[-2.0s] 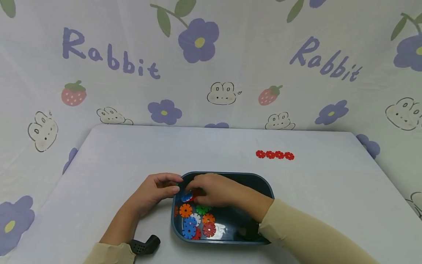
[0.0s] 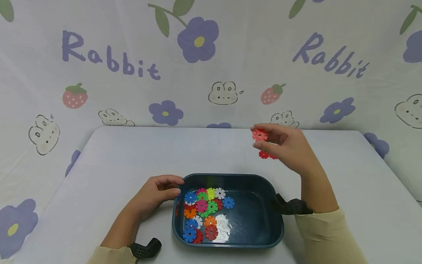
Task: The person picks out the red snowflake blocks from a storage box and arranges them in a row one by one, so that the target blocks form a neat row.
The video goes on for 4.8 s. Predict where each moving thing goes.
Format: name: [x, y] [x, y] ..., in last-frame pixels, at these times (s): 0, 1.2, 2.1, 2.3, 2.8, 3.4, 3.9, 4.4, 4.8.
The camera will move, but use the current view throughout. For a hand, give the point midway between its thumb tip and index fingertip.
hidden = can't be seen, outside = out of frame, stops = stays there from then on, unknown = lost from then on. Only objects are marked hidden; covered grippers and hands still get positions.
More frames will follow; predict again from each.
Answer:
red snowflake block: [260, 135] [304, 154] [303, 155] stops
right hand: [254, 136] [297, 149] [298, 152] [298, 152] [298, 150] [269, 131] [216, 171] [194, 204] [195, 200]

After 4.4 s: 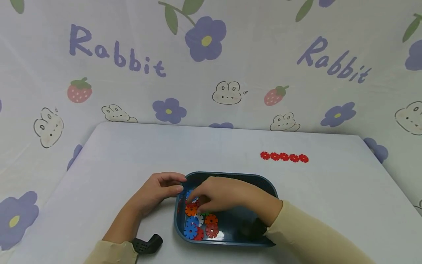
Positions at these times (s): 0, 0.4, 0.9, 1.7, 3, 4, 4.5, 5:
red snowflake block: [197, 205] [197, 205] [189, 206] [191, 198] [213, 159] [272, 136] [257, 154] [257, 155]
right hand: [197, 201] [197, 198] [195, 199] [199, 195] [213, 157] [267, 136] [254, 151] [255, 152]

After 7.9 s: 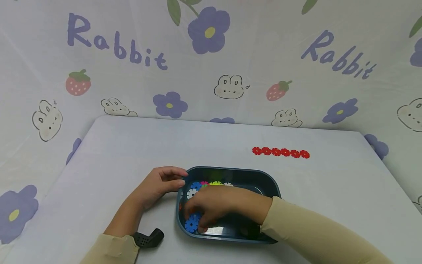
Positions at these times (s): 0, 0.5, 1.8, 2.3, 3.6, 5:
red snowflake block: [195, 211] [190, 194] [198, 185] [202, 180] [254, 126] [249, 150]
right hand: [197, 215] [197, 192] [199, 177] [202, 178] [251, 127] [246, 149]

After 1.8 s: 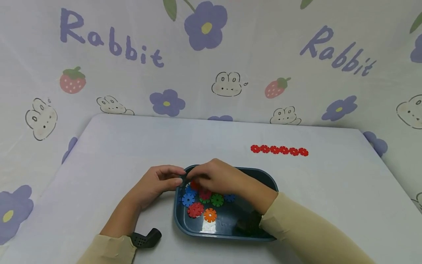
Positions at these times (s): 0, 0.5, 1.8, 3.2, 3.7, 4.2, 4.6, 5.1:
red snowflake block: [196, 184] [199, 179] [251, 125] [248, 149] stops
right hand: [196, 176] [200, 177] [248, 125] [245, 147] [245, 147] [253, 139] [265, 127] [230, 144]

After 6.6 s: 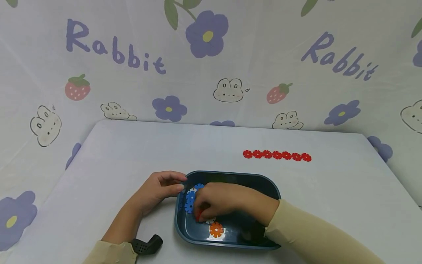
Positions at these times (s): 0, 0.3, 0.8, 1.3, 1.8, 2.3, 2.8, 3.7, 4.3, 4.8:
red snowflake block: [200, 216] [199, 203] [211, 180] [252, 153] [314, 132] [319, 151] [318, 155] stops
right hand: [203, 211] [201, 202] [210, 178] [252, 151] [306, 130] [312, 147] [311, 150] [311, 152] [312, 149] [308, 129]

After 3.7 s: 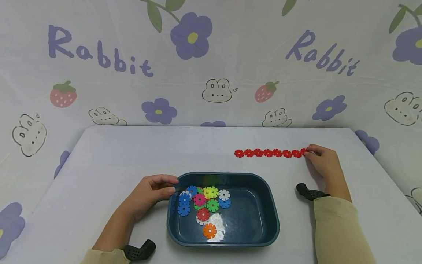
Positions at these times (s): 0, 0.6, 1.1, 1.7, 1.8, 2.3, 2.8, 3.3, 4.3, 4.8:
red snowflake block: [203, 214] [203, 214] [203, 214] [203, 214] [203, 214] [203, 214] [202, 215] [202, 215] [202, 224] [197, 219]
right hand: [301, 148] [301, 145] [296, 126] [238, 144] [229, 151] [206, 176] [202, 203] [204, 209] [205, 218] [199, 212]

